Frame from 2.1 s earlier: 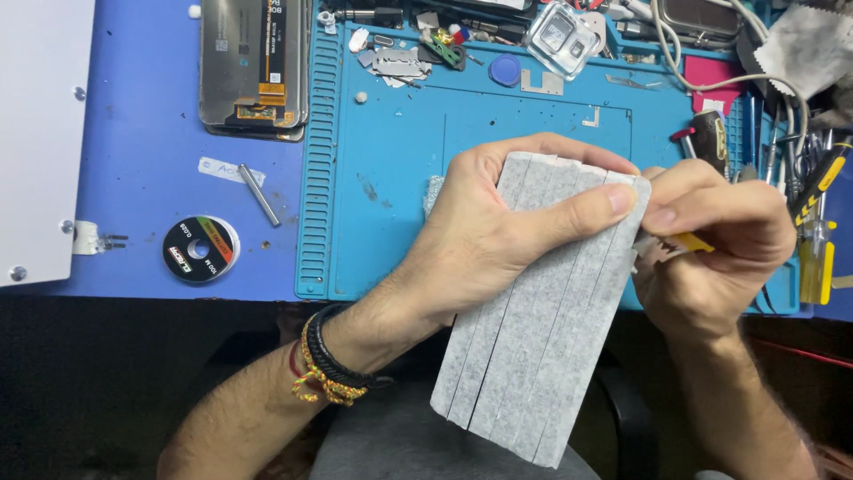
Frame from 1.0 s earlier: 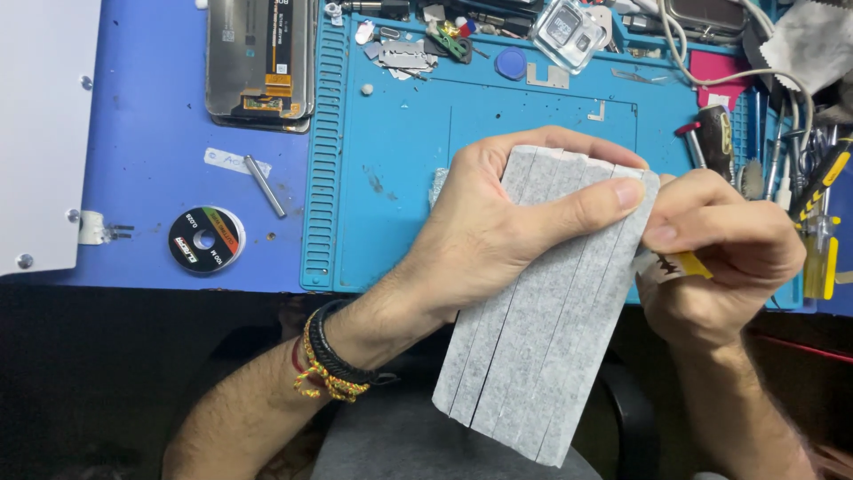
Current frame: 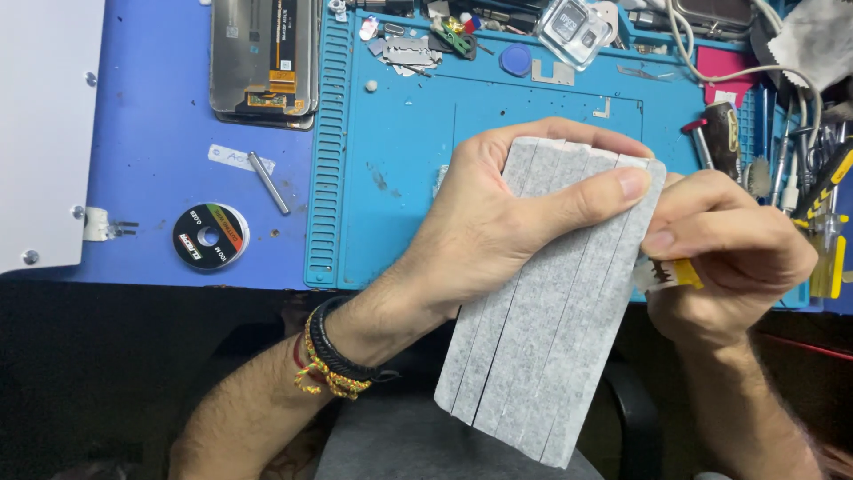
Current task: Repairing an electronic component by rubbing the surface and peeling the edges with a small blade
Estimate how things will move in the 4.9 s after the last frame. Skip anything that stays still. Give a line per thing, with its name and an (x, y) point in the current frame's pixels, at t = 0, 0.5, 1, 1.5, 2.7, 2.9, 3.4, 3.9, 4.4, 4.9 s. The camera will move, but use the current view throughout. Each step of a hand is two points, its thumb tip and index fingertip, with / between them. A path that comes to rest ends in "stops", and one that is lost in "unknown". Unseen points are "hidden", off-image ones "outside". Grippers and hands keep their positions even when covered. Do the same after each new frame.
flat panel covered in white masking tape: (550, 300) (552, 304) (559, 302) (554, 300) (558, 291) (554, 289) (555, 285) (557, 285) (556, 272) (552, 273)
razor blade with yellow tape: (665, 273) (675, 275) (671, 280) (667, 285) (661, 287) (654, 285) (689, 256) (653, 292) (677, 287) (657, 296)
left hand: (636, 182)/(642, 170) (642, 186)/(648, 174) (651, 179)/(662, 164) (641, 179)/(648, 164) (644, 175)/(650, 162) (636, 174)/(643, 163) (640, 171)/(646, 156) (642, 174)/(648, 156) (637, 153)/(642, 141) (636, 149)/(645, 130)
right hand: (654, 271)/(668, 245) (664, 294)/(677, 246) (614, 241)/(644, 228) (658, 304)/(674, 251) (654, 296)/(668, 257) (651, 289)/(657, 257) (665, 234)/(686, 236) (633, 268)/(651, 258) (673, 293)/(677, 254) (603, 261)/(615, 250)

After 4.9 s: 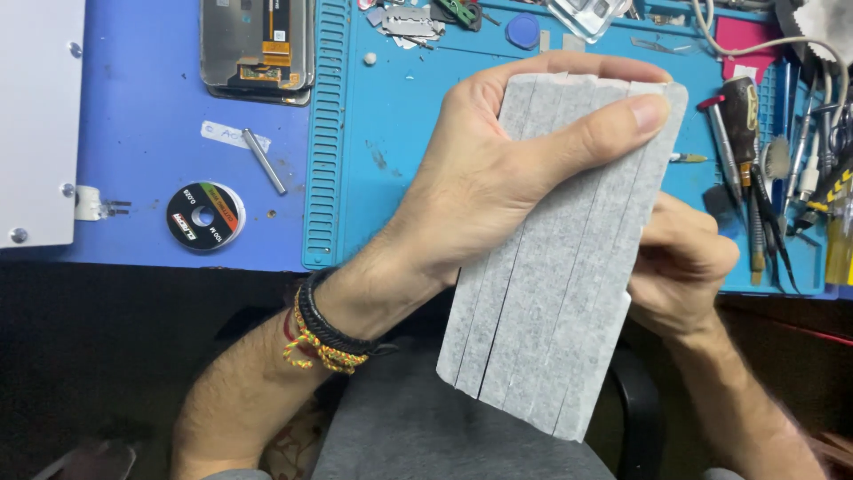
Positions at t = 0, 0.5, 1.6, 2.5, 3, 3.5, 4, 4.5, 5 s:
flat panel covered in white masking tape: (561, 252) (558, 245) (544, 215) (545, 218) (548, 219) (550, 219) (556, 224) (550, 213) (552, 201)
razor blade with yellow tape: (671, 279) (650, 288) (748, 261) (649, 278) (694, 231) (662, 215) (644, 278) (620, 267) (637, 196)
left hand: (658, 115)/(666, 97) (648, 117)/(655, 104) (625, 88)/(632, 68) (628, 97)/(629, 83) (633, 97)/(635, 85) (634, 96)/(636, 85) (642, 101)/(644, 90) (631, 87)/(639, 72) (614, 83)/(626, 63)
right hand: (613, 243)/(627, 232) (647, 262)/(654, 254) (760, 218)/(734, 218) (648, 265)/(659, 260) (669, 244)/(678, 230) (655, 228)/(664, 223) (645, 266)/(647, 249) (621, 225)/(615, 249) (610, 216)/(619, 203)

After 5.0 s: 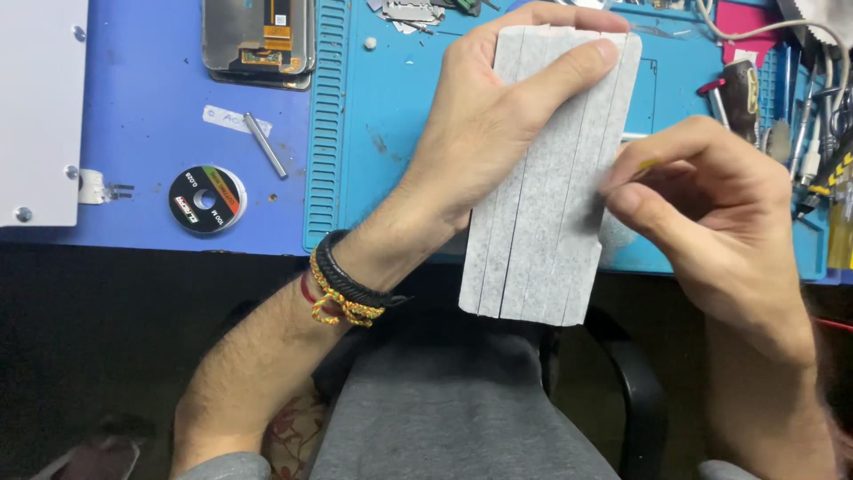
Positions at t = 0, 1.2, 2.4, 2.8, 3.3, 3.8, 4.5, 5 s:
flat panel covered in white masking tape: (549, 175) (606, 118) (628, 117) (629, 116) (638, 109) (627, 116) (643, 112) (636, 120)
razor blade with yellow tape: (634, 171) (664, 200) (703, 199) (663, 212) (687, 219) (658, 216) (683, 224) (663, 220)
left hand: (609, 50)/(622, 33) (640, 115)/(620, 67) (659, 120)/(647, 61) (655, 120)/(648, 65) (661, 119)/(652, 52) (650, 124)/(636, 60) (664, 124)/(654, 49) (659, 128)/(646, 63)
right hand: (608, 191)/(616, 179) (682, 151)/(680, 172) (681, 172)/(709, 173) (646, 195)/(657, 187) (669, 191)/(694, 195) (648, 177)/(660, 194) (657, 193)/(682, 198) (672, 190)/(666, 195)

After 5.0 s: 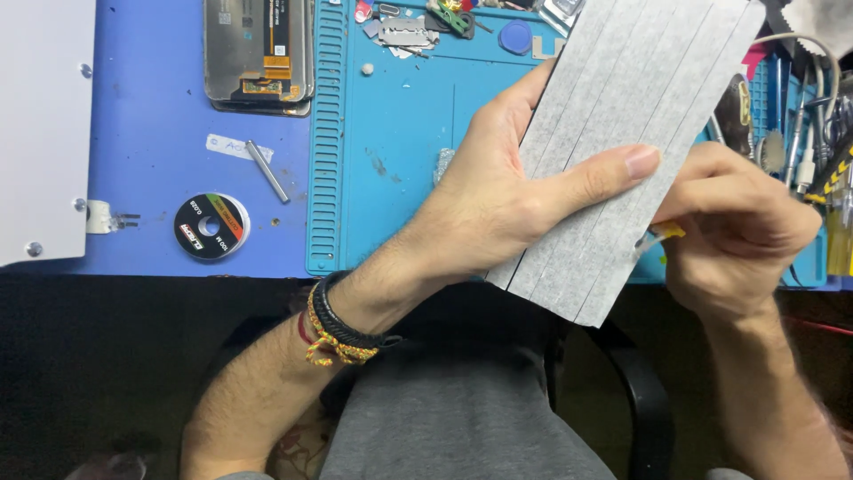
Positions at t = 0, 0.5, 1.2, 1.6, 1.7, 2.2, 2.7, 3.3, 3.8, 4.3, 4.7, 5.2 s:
flat panel covered in white masking tape: (625, 148) (617, 145) (610, 140) (616, 137) (613, 137) (615, 137) (614, 129) (629, 129) (621, 125) (615, 120) (619, 134) (624, 129)
razor blade with yellow tape: (658, 236) (663, 249) (677, 213) (658, 250) (655, 247) (655, 248) (679, 251) (686, 243) (693, 236) (689, 240) (674, 243) (692, 250)
left hand: (646, 160)/(634, 90) (647, 153)/(629, 81) (639, 147)/(624, 82) (643, 144)/(626, 80) (641, 145)/(624, 83) (642, 144)/(626, 80) (642, 135)/(629, 73) (654, 127)/(641, 70) (647, 125)/(638, 74) (646, 119)/(633, 71) (644, 134)/(631, 83) (650, 130)/(636, 76)
right hand: (666, 206)/(661, 212) (688, 185)/(671, 219) (664, 183)/(668, 196) (650, 194)/(656, 221) (647, 201)/(656, 220) (650, 191)/(649, 222) (675, 213)/(676, 222) (644, 209)/(657, 209) (663, 244)/(685, 211) (665, 215)/(686, 216) (656, 221)/(665, 220) (669, 248)/(692, 223)

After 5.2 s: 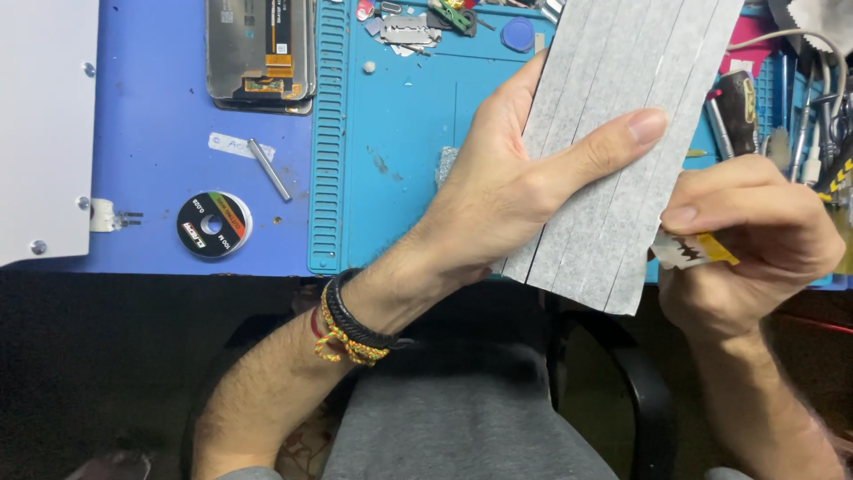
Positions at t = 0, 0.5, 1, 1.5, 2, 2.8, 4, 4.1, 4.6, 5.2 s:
razor blade with yellow tape: (693, 249) (697, 254) (690, 255) (695, 233) (676, 254) (686, 226) (671, 255) (672, 254) (702, 240) (667, 256)
right hand: (670, 247)/(693, 222) (667, 217)/(702, 224) (666, 216)/(697, 223) (674, 202)/(691, 210) (672, 227)/(679, 224) (678, 199)/(678, 211) (664, 204)/(669, 235) (664, 204)/(671, 234) (685, 224)/(687, 222) (657, 227)/(669, 239)

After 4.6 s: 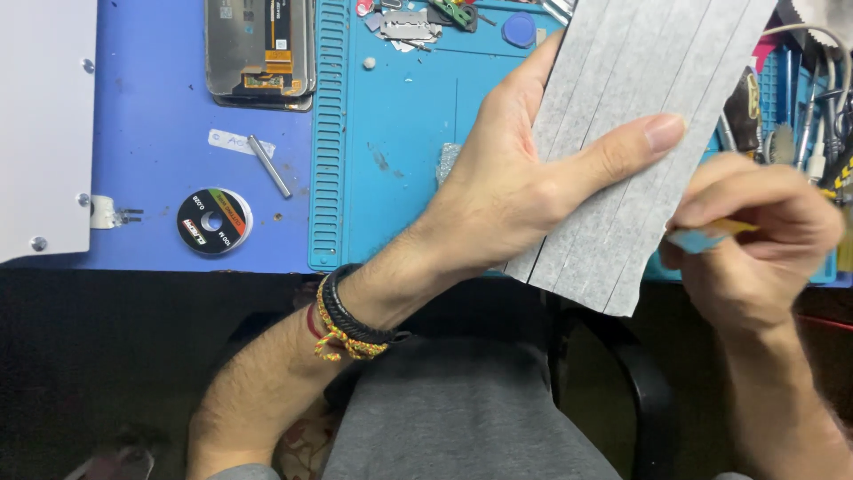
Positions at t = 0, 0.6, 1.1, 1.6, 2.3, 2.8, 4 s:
flat panel covered in white masking tape: (642, 128) (634, 120) (640, 121) (628, 119) (624, 118) (635, 127) (607, 113)
razor blade with yellow tape: (708, 235) (673, 251) (702, 237) (659, 232) (673, 233) (674, 271) (729, 272)
thin strip of white tape: hidden hidden hidden hidden hidden (653, 235) (662, 292)
left hand: (668, 129)/(651, 54) (662, 121)/(641, 67) (663, 126)/(645, 66) (654, 119)/(641, 65) (651, 124)/(631, 60) (658, 134)/(635, 66) (638, 105)/(619, 52)
right hand: (690, 218)/(693, 216) (662, 221)/(675, 233) (694, 217)/(697, 219) (654, 223)/(661, 217) (651, 243)/(655, 236) (661, 263)/(664, 252) (711, 278)/(715, 270)

